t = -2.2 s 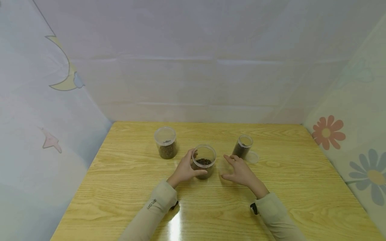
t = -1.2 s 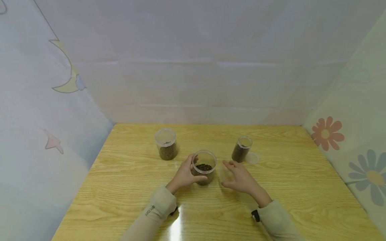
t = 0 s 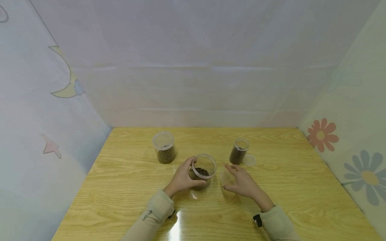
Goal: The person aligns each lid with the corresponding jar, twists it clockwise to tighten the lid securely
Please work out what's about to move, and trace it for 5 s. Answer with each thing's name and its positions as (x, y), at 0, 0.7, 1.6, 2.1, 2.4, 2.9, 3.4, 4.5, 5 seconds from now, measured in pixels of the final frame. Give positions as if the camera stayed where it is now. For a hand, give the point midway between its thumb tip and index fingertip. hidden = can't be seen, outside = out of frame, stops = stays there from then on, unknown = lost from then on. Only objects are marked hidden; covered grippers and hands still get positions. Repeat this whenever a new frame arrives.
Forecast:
wide clear plastic lid: (229, 177) (230, 176) (230, 174) (225, 171) (221, 171) (218, 170) (215, 169) stops
right hand: (229, 176) (230, 176) (230, 172) (223, 170) (220, 170) (217, 168) (213, 168) (212, 166) (212, 164)

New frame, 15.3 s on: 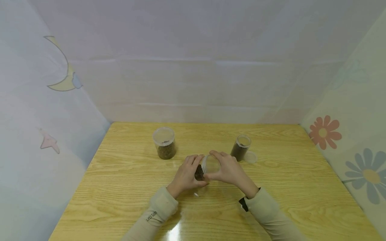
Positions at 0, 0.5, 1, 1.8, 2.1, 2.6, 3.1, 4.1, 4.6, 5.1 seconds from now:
right hand: (211, 164) (212, 163) (212, 162) (212, 171) (211, 171) (211, 169) (210, 166) (211, 169) (212, 173) (211, 172)

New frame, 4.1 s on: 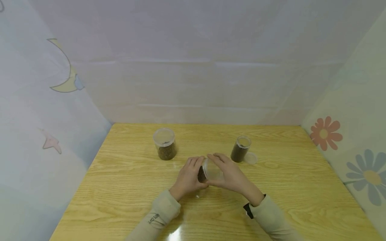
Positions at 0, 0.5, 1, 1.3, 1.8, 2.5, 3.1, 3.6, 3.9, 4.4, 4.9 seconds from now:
right hand: (211, 170) (211, 174) (210, 173) (210, 170) (210, 167) (216, 163) (216, 162) (213, 171) (212, 169) (212, 165) (213, 164)

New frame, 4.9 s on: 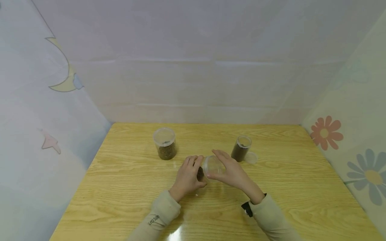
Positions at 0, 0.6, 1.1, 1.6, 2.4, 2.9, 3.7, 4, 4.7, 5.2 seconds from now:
right hand: (214, 165) (213, 169) (213, 165) (213, 167) (210, 168) (214, 163) (212, 173) (212, 172) (211, 167) (210, 171)

